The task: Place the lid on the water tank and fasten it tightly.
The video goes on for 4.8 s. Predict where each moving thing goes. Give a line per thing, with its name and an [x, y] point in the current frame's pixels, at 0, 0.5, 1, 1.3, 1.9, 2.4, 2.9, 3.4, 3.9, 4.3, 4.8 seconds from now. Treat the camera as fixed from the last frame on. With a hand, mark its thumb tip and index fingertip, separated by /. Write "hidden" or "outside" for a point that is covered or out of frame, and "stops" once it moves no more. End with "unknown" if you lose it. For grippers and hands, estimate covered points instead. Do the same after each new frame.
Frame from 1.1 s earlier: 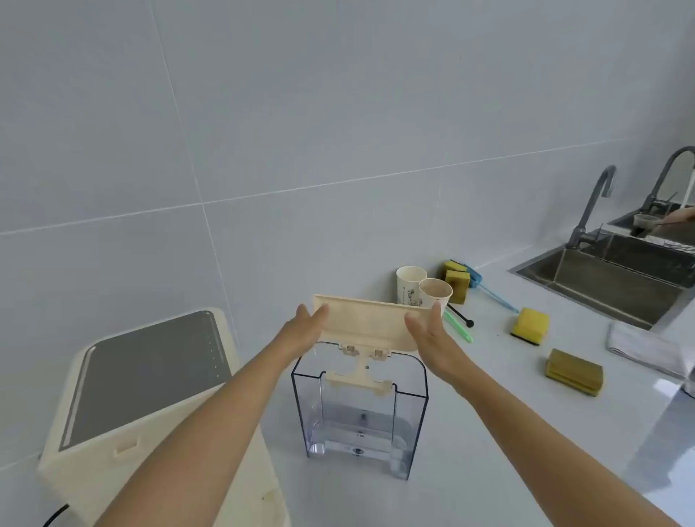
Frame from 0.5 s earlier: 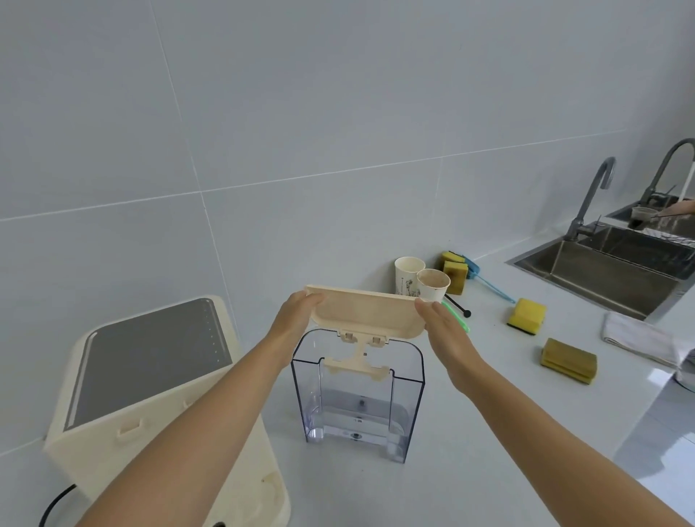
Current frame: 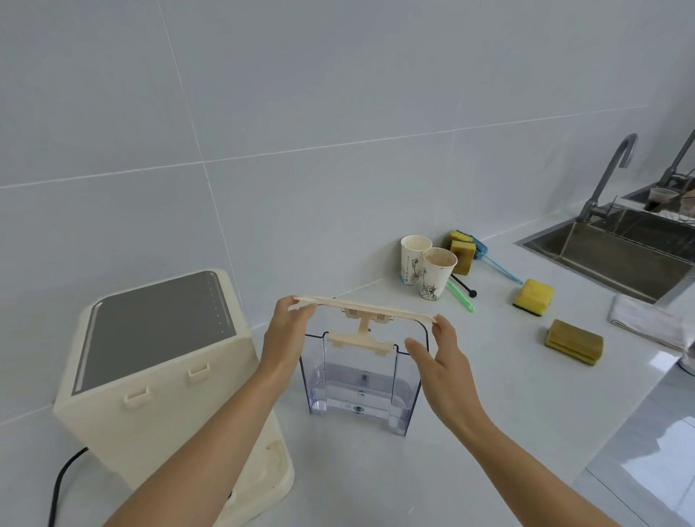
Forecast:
cream plastic tank lid: [365, 310] [363, 326] [363, 327] [363, 327] [357, 335] [346, 341] [354, 341] [355, 344] [358, 328] [366, 332] [374, 330]
clear plastic water tank: [362, 380] [362, 380] [362, 380] [362, 380] [363, 390] [346, 412] [349, 424] [346, 423] [363, 383] [370, 388] [373, 388]
left hand: [309, 301]/[305, 296] [318, 349]/[296, 319] [329, 348]/[284, 337] [350, 332]/[292, 336] [363, 314]/[307, 312] [360, 322]/[354, 307] [385, 364]/[333, 318] [372, 365]/[334, 320] [339, 349]/[316, 309] [338, 346]/[318, 305] [350, 383]/[324, 326]
right hand: [408, 336]/[431, 306] [402, 373]/[425, 338] [412, 316]/[430, 299] [393, 300]/[395, 292] [380, 339]/[395, 351] [353, 362]/[386, 389] [327, 307]/[326, 290] [336, 304]/[334, 295] [398, 323]/[393, 307] [413, 341]/[405, 319] [404, 385]/[420, 318]

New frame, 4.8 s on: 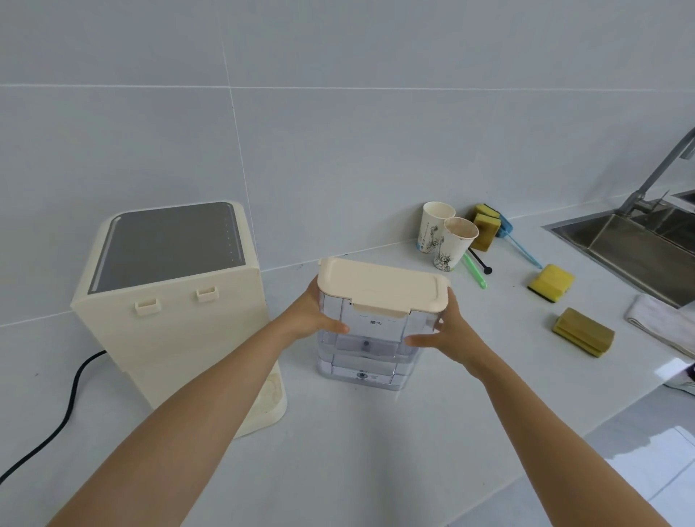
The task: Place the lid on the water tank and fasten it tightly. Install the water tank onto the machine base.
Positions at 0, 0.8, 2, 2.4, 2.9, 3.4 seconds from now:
cream plastic tank lid: [382, 286] [284, 277] [173, 275] [182, 290] [190, 304] [192, 304]
clear plastic water tank: [372, 340] [288, 342] [193, 356] [199, 364] [200, 375] [202, 376]
left hand: [351, 332]/[333, 275] [263, 344]/[225, 301] [136, 379]/[118, 321] [140, 387]/[134, 344] [147, 396]/[140, 345] [150, 398]/[140, 351]
right hand: [403, 341]/[430, 281] [331, 345]/[332, 293] [235, 354]/[229, 287] [234, 361]/[238, 299] [236, 372]/[245, 311] [238, 375]/[245, 313]

